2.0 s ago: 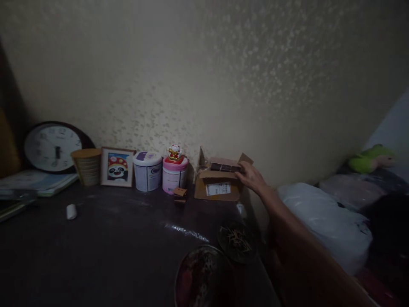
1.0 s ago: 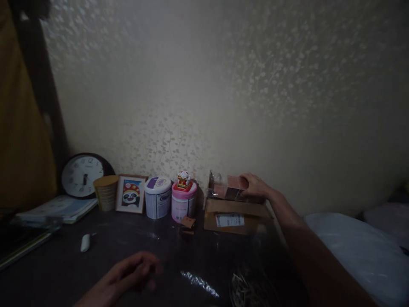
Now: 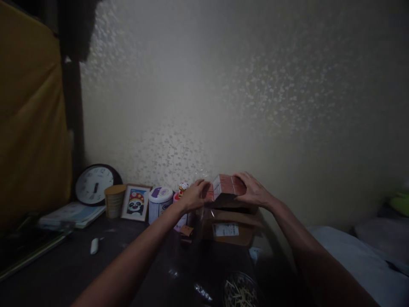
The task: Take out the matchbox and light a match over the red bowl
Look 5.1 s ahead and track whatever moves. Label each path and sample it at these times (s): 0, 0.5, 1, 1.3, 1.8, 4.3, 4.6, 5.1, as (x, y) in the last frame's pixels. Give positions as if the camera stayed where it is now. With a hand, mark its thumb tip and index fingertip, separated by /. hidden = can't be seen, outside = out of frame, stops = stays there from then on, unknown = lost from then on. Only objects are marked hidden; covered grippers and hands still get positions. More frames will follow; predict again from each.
large wrapped pack of matchboxes: (230, 190) (211, 199) (185, 213) (174, 223) (177, 223) (228, 202) (235, 205) (235, 205)
small opened pack of matchboxes: (208, 193) (186, 205) (160, 223) (146, 233) (145, 229) (102, 305) outside outside
left hand: (212, 200)/(212, 185) (187, 221)/(194, 198) (157, 246)/(165, 219) (138, 254)/(144, 232) (143, 250)/(146, 229) (95, 302)/(110, 278) outside/(112, 288) unknown
right hand: (236, 197)/(232, 179) (220, 207)/(213, 187) (195, 225)/(187, 201) (186, 234)/(176, 205) (188, 237)/(181, 206) (230, 203)/(226, 196) outside/(152, 288) unknown

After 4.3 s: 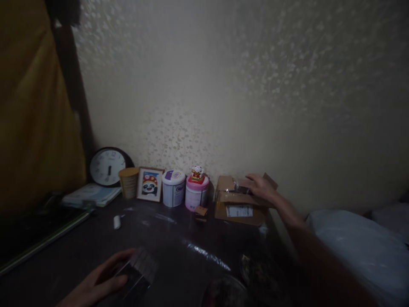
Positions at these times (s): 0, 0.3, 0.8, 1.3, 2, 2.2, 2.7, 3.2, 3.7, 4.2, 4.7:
large wrapped pack of matchboxes: (246, 185) (254, 188) stops
small opened pack of matchboxes: (135, 274) (142, 297) outside hidden hidden hidden outside outside outside outside outside
left hand: (130, 272)/(140, 251) outside/(145, 262) unknown
right hand: (250, 187)/(244, 179) outside/(190, 265) outside outside unknown

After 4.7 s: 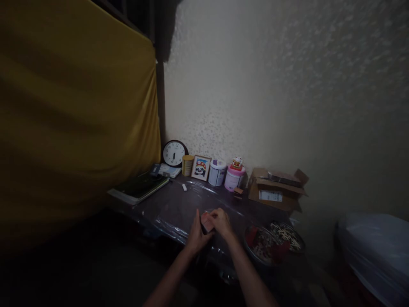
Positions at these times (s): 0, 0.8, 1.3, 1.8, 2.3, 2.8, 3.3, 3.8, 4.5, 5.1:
small opened pack of matchboxes: (206, 223) (206, 221) (207, 220) (205, 220) (203, 220) (202, 220) (203, 219) (198, 210) stops
single reddish-brown matchbox: hidden hidden hidden (207, 221) (204, 220) (203, 220) (204, 220) (212, 226) (221, 252) (236, 280)
right hand: (208, 215)/(207, 218) (210, 220)/(211, 218) (217, 225)/(213, 225) (213, 226)/(210, 220) (209, 229)/(205, 223) (203, 226)/(205, 217) (205, 226)/(207, 219) (212, 228)/(214, 228) (222, 266)/(224, 263) (245, 299)/(241, 297)

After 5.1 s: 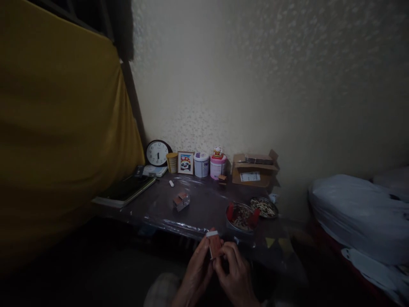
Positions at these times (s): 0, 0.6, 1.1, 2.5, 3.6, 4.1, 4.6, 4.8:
single reddish-brown matchbox: (214, 245) (214, 247) (215, 260) (219, 278) (224, 304) (220, 301) (221, 274) (223, 274)
left hand: (206, 241)/(213, 233) (216, 248)/(214, 231) (223, 266)/(223, 248) (221, 277)/(225, 273) outside/(224, 299) (220, 305)/(223, 297) (220, 281)/(221, 275) (220, 282)/(223, 276)
right hand: (221, 257)/(218, 256) (221, 244)/(221, 243) (222, 257)/(216, 260) (229, 271)/(223, 272) (236, 297)/(230, 296) (235, 293)/(233, 293) (229, 259)/(226, 259) (228, 258)/(227, 261)

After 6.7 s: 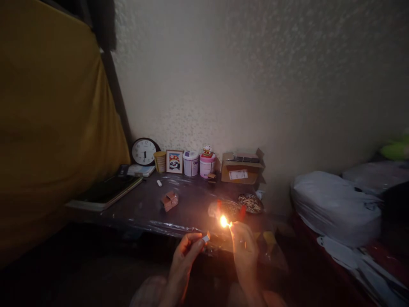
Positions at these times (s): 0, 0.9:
single reddish-brown matchbox: (204, 238) (177, 251)
wooden matchstick: (228, 224) (230, 213)
left hand: (203, 240)/(203, 239) (175, 251)/(178, 248)
right hand: (234, 230)/(231, 229) (236, 216)/(233, 217)

